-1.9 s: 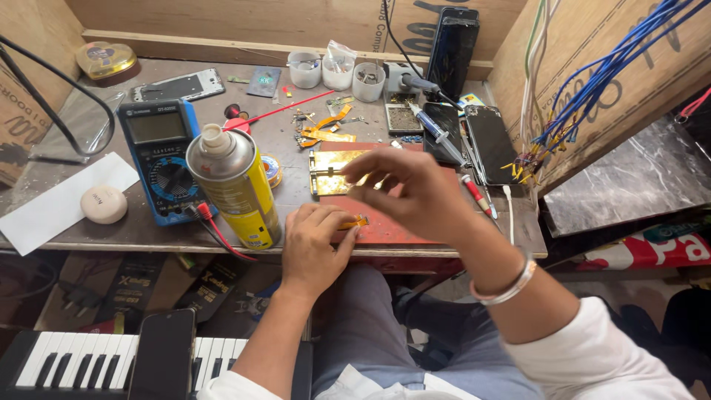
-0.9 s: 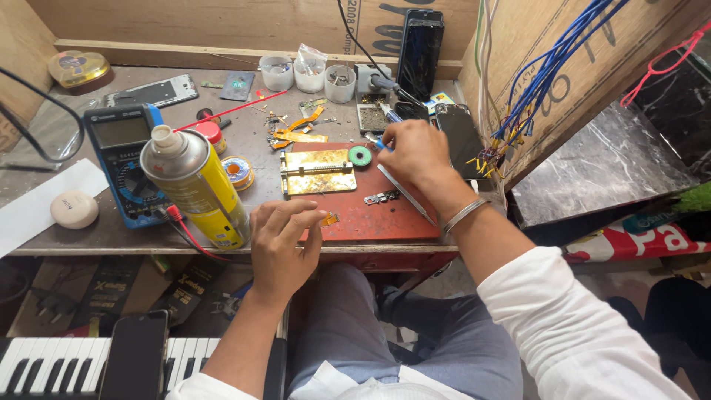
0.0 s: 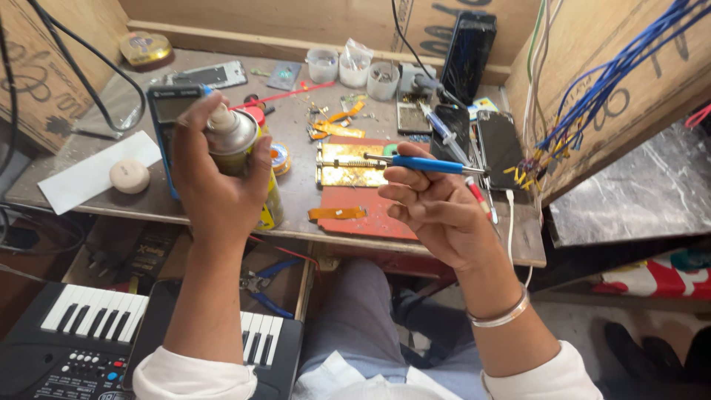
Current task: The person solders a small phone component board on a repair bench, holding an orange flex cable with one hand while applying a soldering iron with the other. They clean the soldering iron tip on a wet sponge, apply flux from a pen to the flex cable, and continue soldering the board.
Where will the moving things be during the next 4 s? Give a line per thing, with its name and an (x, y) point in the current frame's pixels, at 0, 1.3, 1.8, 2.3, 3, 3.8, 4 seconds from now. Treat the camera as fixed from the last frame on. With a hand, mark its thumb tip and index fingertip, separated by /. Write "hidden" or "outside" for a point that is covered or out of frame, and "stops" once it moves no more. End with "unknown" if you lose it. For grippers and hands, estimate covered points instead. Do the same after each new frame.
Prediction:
blue double-ended cleaning brush: (427, 164) (393, 94) (363, 122) (360, 122) (361, 120) (438, 201) (442, 209)
orange flex cable: (337, 213) (337, 213) (337, 213) (337, 213) (337, 213) (337, 213) (357, 217)
left hand: (267, 136)/(219, 103) (264, 138)/(231, 106) (266, 139)/(230, 106) (263, 139)/(230, 106) (265, 138)/(230, 107) (289, 194)/(260, 181) (356, 222)/(357, 213)
right hand: (423, 199)/(405, 149) (382, 93)/(370, 92) (363, 134)/(353, 118) (360, 133)/(347, 120) (362, 132)/(348, 120) (452, 202)/(444, 183) (428, 233)/(424, 200)

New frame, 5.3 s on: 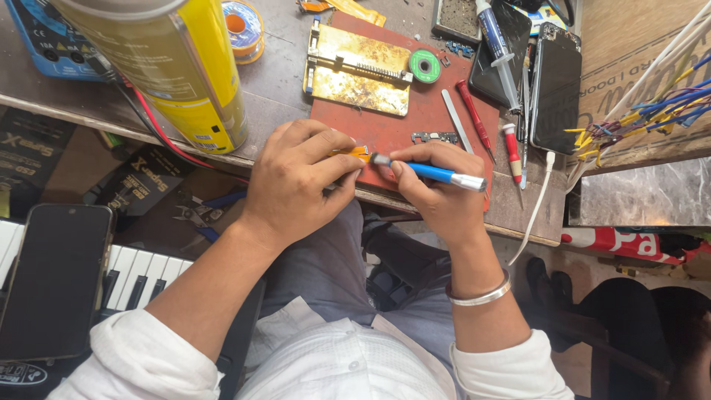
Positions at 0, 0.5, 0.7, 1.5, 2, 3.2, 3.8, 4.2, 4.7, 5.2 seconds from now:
blue double-ended cleaning brush: (429, 172) (425, 175) (424, 173) (427, 175) (430, 174) (421, 178) (424, 186) (423, 184) (414, 178) (417, 179)

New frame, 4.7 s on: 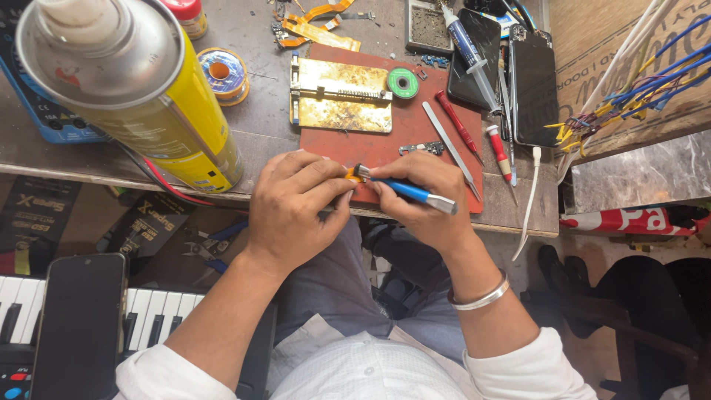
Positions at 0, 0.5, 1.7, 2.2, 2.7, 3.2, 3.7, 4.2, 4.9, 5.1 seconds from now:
blue double-ended cleaning brush: (405, 189) (408, 190) (407, 186) (424, 183) (414, 189) (419, 197) (407, 198) (412, 198) (414, 204) (403, 203)
orange flex cable: (350, 174) (349, 174) (352, 176) (355, 177) (350, 181) (352, 187) stops
left hand: (347, 192)/(351, 184) (347, 192)/(350, 184) (346, 193)/(348, 186) (347, 194)/(349, 188) (343, 181)/(352, 157) (345, 182)/(351, 165) (345, 184)/(348, 173) stops
right hand: (380, 183)/(379, 169) (377, 183)/(377, 170) (379, 183)/(377, 170) (394, 173)/(397, 158) (387, 181)/(391, 165) (388, 188)/(393, 179) (385, 195)/(382, 181) (383, 191)/(386, 179) (384, 197)/(385, 186) (383, 202)/(379, 188)

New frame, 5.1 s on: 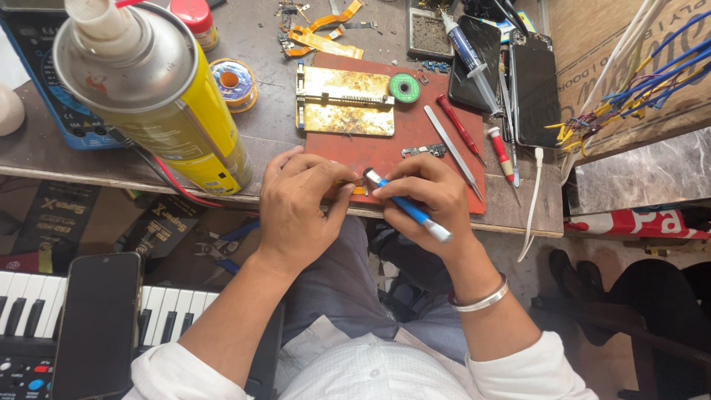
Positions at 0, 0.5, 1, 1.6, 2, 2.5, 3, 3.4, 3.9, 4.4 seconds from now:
blue double-ended cleaning brush: (407, 204) (410, 200) (414, 200) (419, 205) (416, 202) (432, 184) (453, 183) (451, 204) (422, 196) (421, 204)
left hand: (349, 186)/(351, 177) (347, 187)/(351, 179) (347, 186)/(349, 179) (348, 186)/(349, 180) (349, 186)/(349, 180) (348, 187)/(348, 181) (350, 184)/(350, 179) (347, 196)/(355, 194) stops
right hand: (388, 204)/(383, 190) (391, 191)/(391, 179) (386, 196)/(388, 187) (387, 198)/(389, 188) (387, 198)/(390, 188) (404, 171)/(417, 160) (434, 185)/(445, 179) (439, 224)/(437, 183) (407, 194)/(402, 180) (404, 203)/(395, 190)

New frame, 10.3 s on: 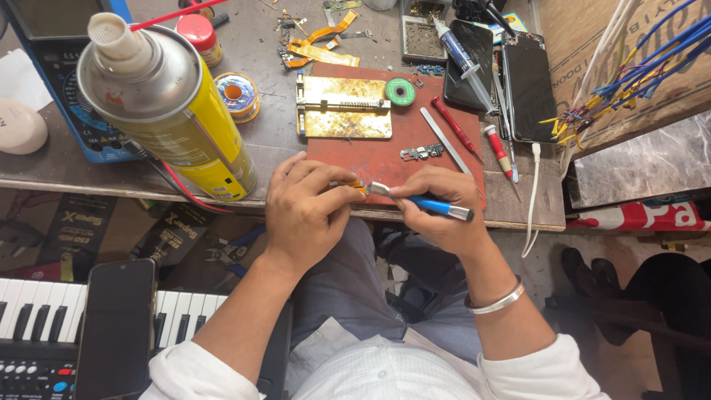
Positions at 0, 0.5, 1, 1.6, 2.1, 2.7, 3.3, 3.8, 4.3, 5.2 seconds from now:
blue double-ended cleaning brush: (422, 201) (417, 202) (415, 200) (425, 206) (435, 208) (467, 166) (470, 170) (413, 189) (408, 204) (416, 204)
right hand: (402, 203)/(393, 190) (401, 205)/(391, 191) (402, 205)/(392, 191) (401, 207)/(394, 196) (410, 208)/(405, 198) (448, 172)/(441, 155) (442, 203)/(441, 163) (390, 193)/(392, 183) (386, 202)/(388, 192) (391, 202)/(394, 196)

